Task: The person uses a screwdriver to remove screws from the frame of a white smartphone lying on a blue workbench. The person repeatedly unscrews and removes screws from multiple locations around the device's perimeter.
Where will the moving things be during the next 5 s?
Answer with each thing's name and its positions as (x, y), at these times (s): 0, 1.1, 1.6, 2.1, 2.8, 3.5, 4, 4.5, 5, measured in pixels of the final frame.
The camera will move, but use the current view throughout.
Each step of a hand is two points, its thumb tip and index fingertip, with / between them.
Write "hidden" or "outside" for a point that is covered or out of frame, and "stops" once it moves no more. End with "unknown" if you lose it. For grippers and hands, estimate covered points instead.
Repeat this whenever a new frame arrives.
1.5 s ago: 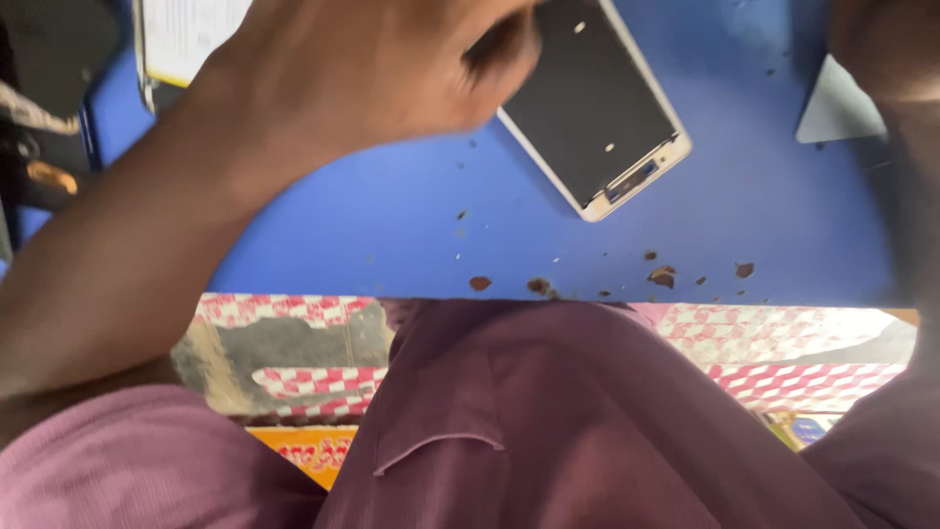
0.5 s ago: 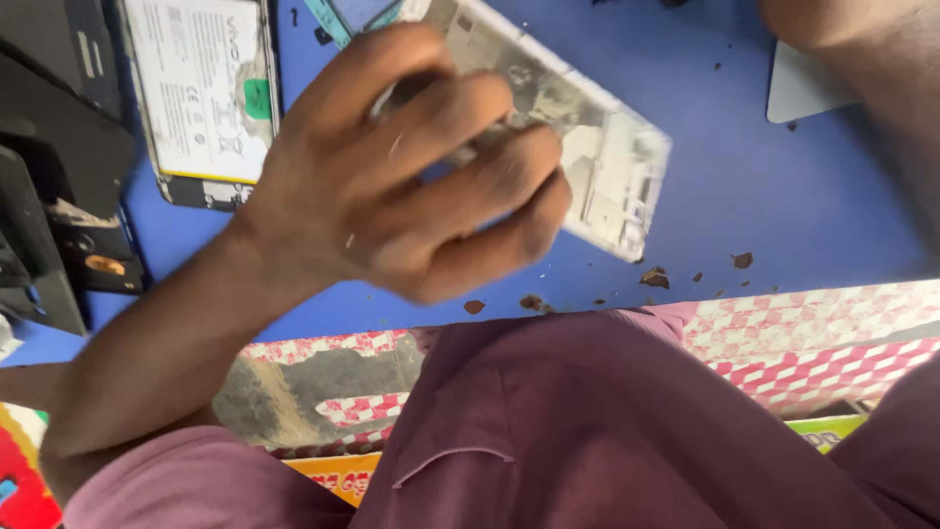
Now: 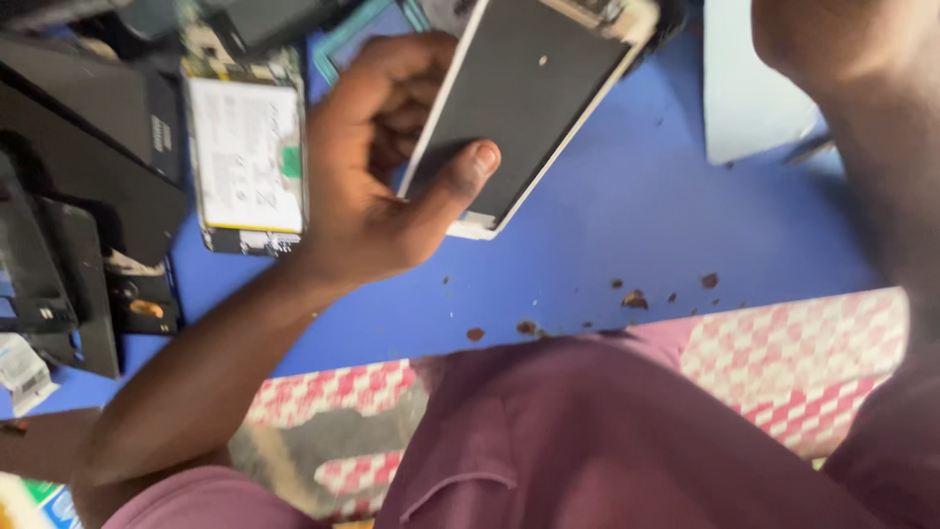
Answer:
white smartphone frame: (521, 103) (571, 200) (564, 197) (558, 203) (542, 193) (533, 189) (545, 195) (554, 190) (557, 190)
copper-colored precision screwdriver: hidden (764, 79) (713, 126) (711, 110) (663, 165) (713, 134) (715, 175) (662, 158) (682, 135)
left hand: (490, 156)/(457, 72) (518, 249)/(547, 159) (538, 227)/(545, 109) (524, 238)/(501, 135) (521, 201)/(504, 180) (454, 156)/(483, 90) (501, 247)/(512, 126) (507, 244)/(512, 140) (508, 242)/(510, 138)
right hand: outside/(719, 20) (693, 75)/(684, 45) (656, 128)/(639, 95) (646, 130)/(639, 103) (639, 190)/(621, 165) (658, 161)/(657, 147) (621, 194)/(624, 165) (599, 166)/(609, 145) (626, 173)/(632, 160)

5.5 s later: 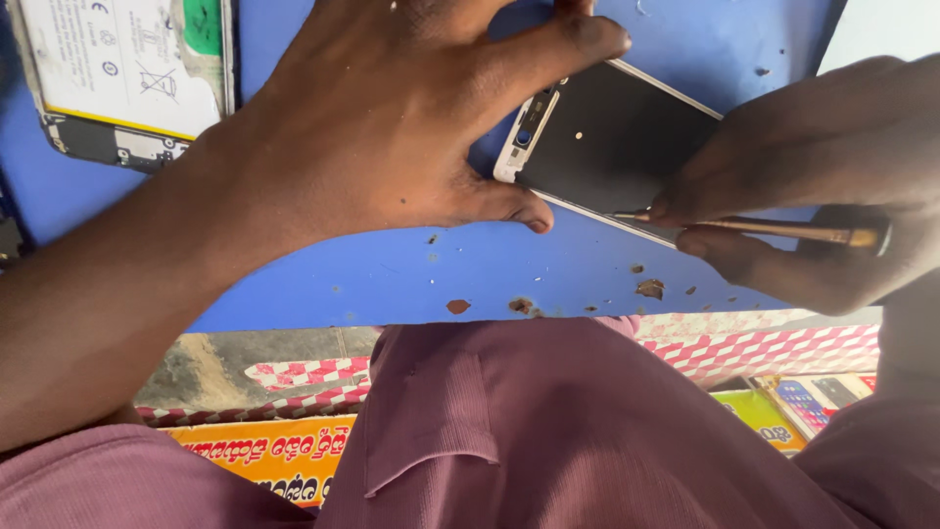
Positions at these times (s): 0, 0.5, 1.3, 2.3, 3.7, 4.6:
white smartphone frame: (629, 151) (623, 152) (576, 215) (592, 226) (597, 220) (603, 210)
copper-colored precision screwdriver: (756, 226) (714, 221) (645, 209) (635, 190) (652, 193) (653, 188)
left hand: (527, 228)/(584, 46) (504, 221)/(600, 37) (506, 217)/(600, 106) (515, 200)/(580, 136) (524, 206)/(592, 132) (527, 213)/(579, 118)
right hand: (679, 230)/(666, 216) (662, 236)/(644, 219) (598, 202)/(578, 192) (581, 191)/(571, 170) (600, 193)/(586, 176) (595, 183)/(598, 158)

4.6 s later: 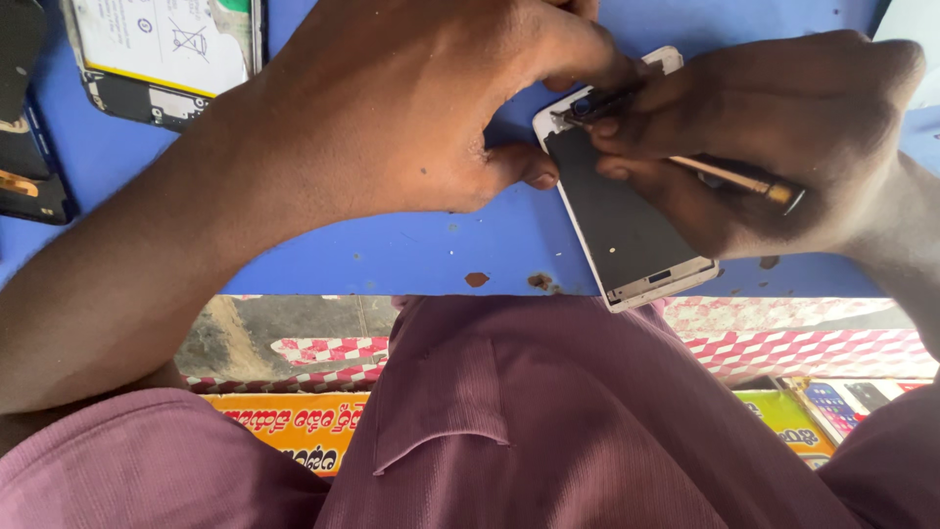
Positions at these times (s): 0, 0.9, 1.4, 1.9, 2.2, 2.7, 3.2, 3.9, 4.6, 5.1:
white smartphone frame: (629, 182) (633, 177) (648, 164) (662, 136) (664, 134) (666, 128) (676, 108) (678, 94) (680, 94) (688, 95)
copper-colored precision screwdriver: (683, 160) (725, 146) (753, 135) (746, 110) (733, 110) (746, 100) (811, 75) (820, 80) (827, 77) (892, 71)
left hand: (550, 185)/(608, 84) (549, 180)/(613, 63) (554, 176)/(615, 69) (551, 160)/outside (564, 174)/outside (566, 178)/outside (573, 175)/outside (578, 174)/outside (576, 172)/outside (588, 171)/outside
right hand: (622, 155)/(626, 127) (637, 147)/(630, 115) (693, 135)/(684, 112) (679, 105)/(688, 78) (663, 121)/(669, 91) (674, 94)/(685, 66) (735, 68)/(744, 36) (742, 83)/(738, 61) (723, 68)/(723, 57) (769, 60)/(765, 35)

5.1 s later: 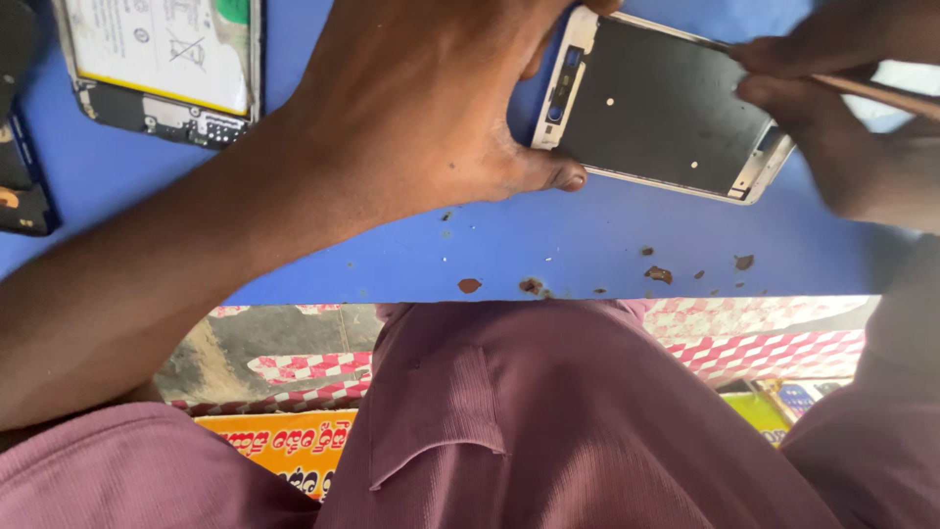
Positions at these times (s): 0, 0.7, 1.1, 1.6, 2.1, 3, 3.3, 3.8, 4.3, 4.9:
white smartphone frame: (668, 106) (674, 106) (679, 101) (674, 74) (677, 67) (680, 76) (692, 75) (675, 73) stops
copper-colored precision screwdriver: (844, 85) (903, 92) (898, 78) (888, 86) (868, 78) (812, 67) (799, 56) (806, 54) (800, 68) (804, 77)
left hand: (577, 177)/(600, 9) (575, 174)/(599, 21) (561, 179)/(584, 20) (552, 177)/(537, 28) (562, 180)/(545, 18) (562, 174)/outside (632, 179)/(699, 3) (629, 168)/(677, 11) stops
right hand: (735, 75)/(731, 53) (819, 96)/(826, 92) (858, 92)/(864, 93) (828, 99)/(831, 108) (806, 94)/(807, 101) (791, 79)/(789, 93) (777, 73)/(777, 88) (785, 69)/(784, 85) (783, 72)/(785, 88) (787, 75)/(790, 92)

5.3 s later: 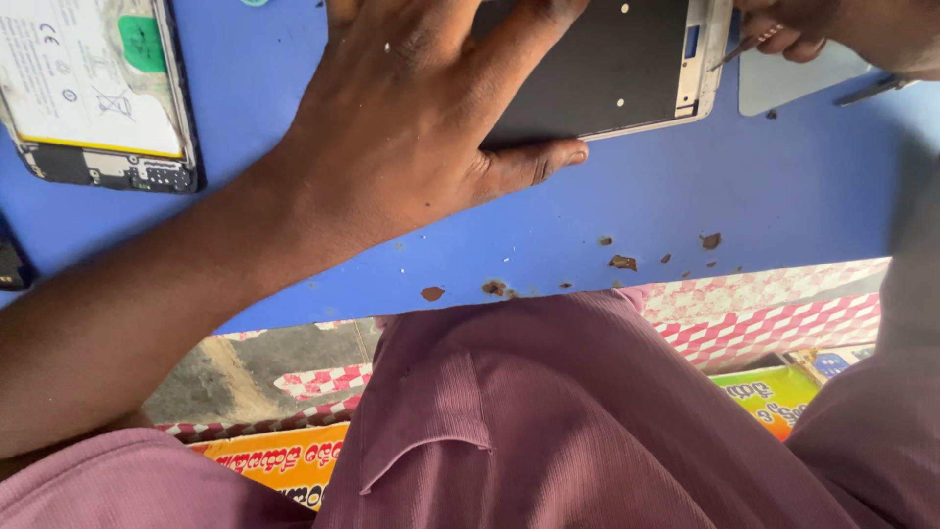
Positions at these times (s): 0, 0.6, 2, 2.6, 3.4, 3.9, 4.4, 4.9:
white smartphone frame: (580, 63) (579, 67) (573, 62) (562, 53) (565, 44) (564, 44) (560, 29) (562, 34)
copper-colored precision screwdriver: (773, 31) (773, 32) (778, 37) (759, 50) (764, 37) (772, 40) (778, 23) (774, 29)
left hand: (559, 166)/(566, 4) (559, 168)/(566, 3) (544, 160)/outside (535, 159)/outside (542, 153)/outside (519, 152)/outside (526, 142)/outside (534, 140)/outside
right hand: (751, 40)/(758, 56) (732, 40)/(748, 51) (726, 41)/(751, 47) (737, 38)/(754, 54) (732, 14)/(757, 47) (731, 15)/(740, 51) (733, 25)/(732, 57) (748, 11)/(760, 39)

